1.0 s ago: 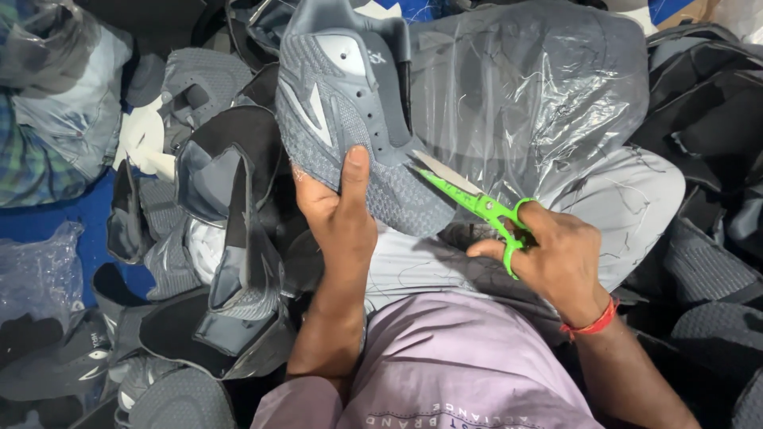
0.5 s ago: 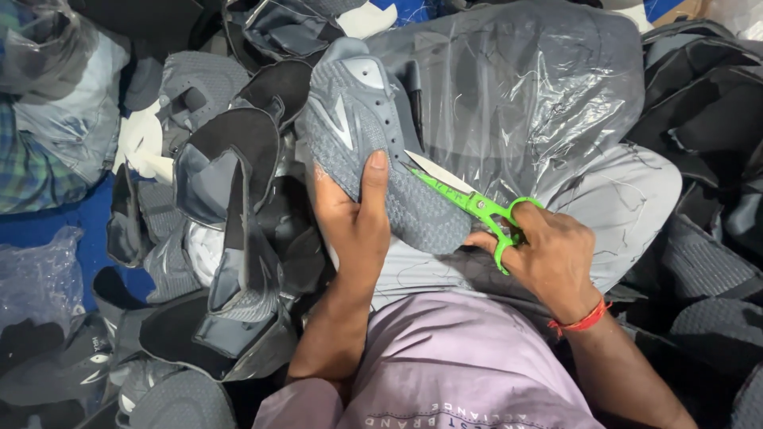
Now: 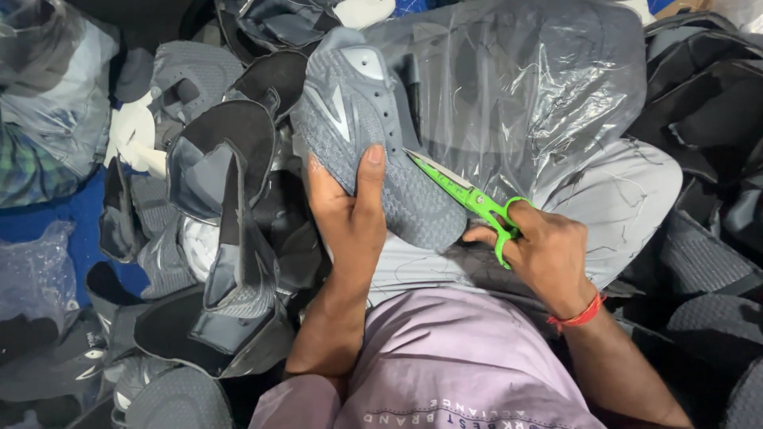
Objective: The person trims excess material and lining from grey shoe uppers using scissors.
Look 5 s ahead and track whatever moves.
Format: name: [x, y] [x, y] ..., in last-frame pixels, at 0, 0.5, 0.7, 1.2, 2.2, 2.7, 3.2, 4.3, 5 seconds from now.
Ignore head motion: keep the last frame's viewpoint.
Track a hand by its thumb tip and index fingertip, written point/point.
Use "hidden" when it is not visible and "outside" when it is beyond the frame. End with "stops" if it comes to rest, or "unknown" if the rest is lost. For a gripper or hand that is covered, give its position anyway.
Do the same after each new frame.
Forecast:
grey shoe upper: [367, 137] [515, 149] [511, 151] [563, 136] [348, 86] [372, 102] [361, 84] [349, 112] [459, 91]
green scissors: [477, 200] [648, 138] [645, 144] [662, 160] [491, 191] [492, 187] [490, 189] [473, 201] [560, 192]
left hand: [371, 156]/[342, 125] [450, 191]/[443, 140] [452, 178]/[443, 133] [514, 237]/[481, 147] [413, 173]/[413, 173] [437, 183]/[437, 179] [406, 172]/[404, 165] [428, 172]/[429, 159] [452, 181]/[447, 180]
right hand: [469, 235]/[518, 232] [559, 206]/[550, 164] [543, 200]/[551, 145] [566, 193]/[555, 173] [476, 238]/[530, 229] [477, 232]/[529, 235] [475, 235]/[526, 230] [460, 247]/[512, 244] [475, 211]/[500, 213]

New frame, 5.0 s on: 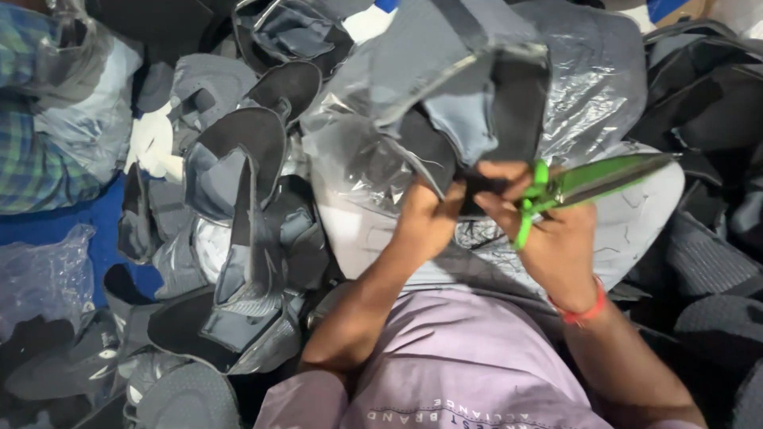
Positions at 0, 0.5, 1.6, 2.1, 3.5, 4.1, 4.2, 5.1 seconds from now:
grey shoe upper: [463, 95] [506, 122] [467, 99] [482, 99] [489, 147] [471, 141] [444, 129] [394, 110]
green scissors: [560, 191] [651, 128] [472, 206] [473, 205] [663, 110] [659, 122] [668, 118] [544, 150]
left hand: [457, 183]/[452, 182] [468, 197]/[443, 132] [455, 185]/[442, 165] [464, 189]/[449, 172] [440, 201]/[447, 170] [423, 187]/[413, 141] [413, 180]/[400, 139] [380, 174]/[362, 133]
right hand: [477, 209]/[502, 211] [536, 165]/[563, 166] [462, 266]/[515, 244] [461, 270]/[511, 243] [547, 181]/[566, 156] [572, 179]/[570, 199] [578, 179]/[572, 202] [508, 208]/[530, 212]

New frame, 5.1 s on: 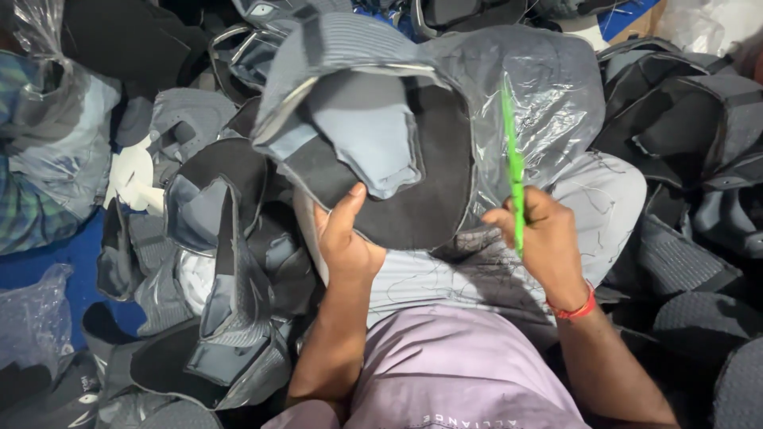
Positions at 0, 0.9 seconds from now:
grey shoe upper: [367, 131] [444, 170]
green scissors: [515, 161] [682, 115]
left hand: [357, 193]/[338, 155] [397, 199]/[394, 161]
right hand: [485, 218]/[507, 220] [564, 158]/[589, 155]

